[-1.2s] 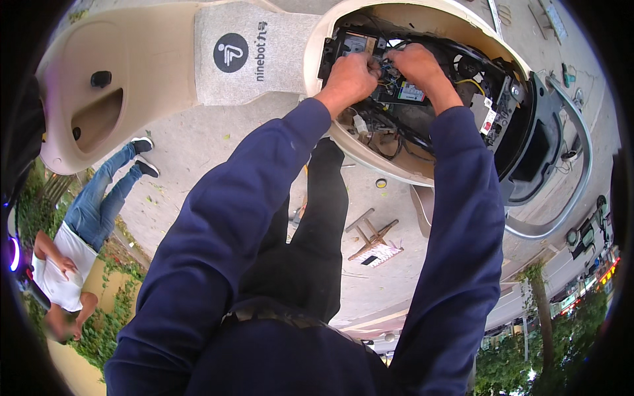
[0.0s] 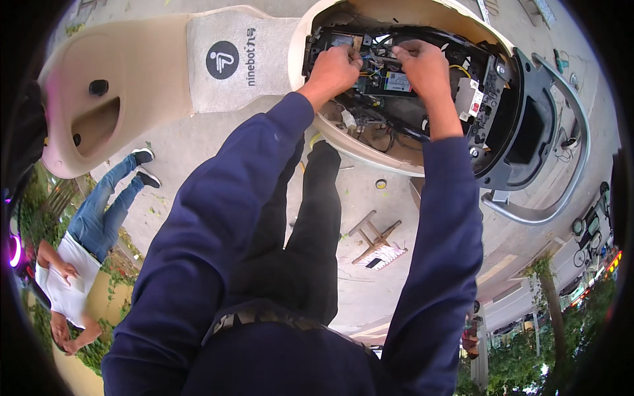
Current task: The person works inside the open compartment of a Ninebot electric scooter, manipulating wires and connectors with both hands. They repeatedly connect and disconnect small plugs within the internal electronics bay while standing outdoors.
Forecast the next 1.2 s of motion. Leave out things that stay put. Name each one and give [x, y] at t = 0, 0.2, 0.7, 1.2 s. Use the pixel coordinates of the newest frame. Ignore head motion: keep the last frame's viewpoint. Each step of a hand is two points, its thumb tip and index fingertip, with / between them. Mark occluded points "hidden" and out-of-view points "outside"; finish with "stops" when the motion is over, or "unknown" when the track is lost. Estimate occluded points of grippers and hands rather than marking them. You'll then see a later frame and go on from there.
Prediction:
bundle of thin wires with small connectors: [365, 62] [358, 61] [341, 49] [337, 22]
left hand: [361, 61]/[356, 61] [356, 60]/[351, 60] [339, 51]/[338, 48] [330, 31]/[334, 31]
right hand: [396, 50]/[401, 48] [416, 100]/[421, 93] [303, 212]/[309, 211] [260, 213]/[267, 211]

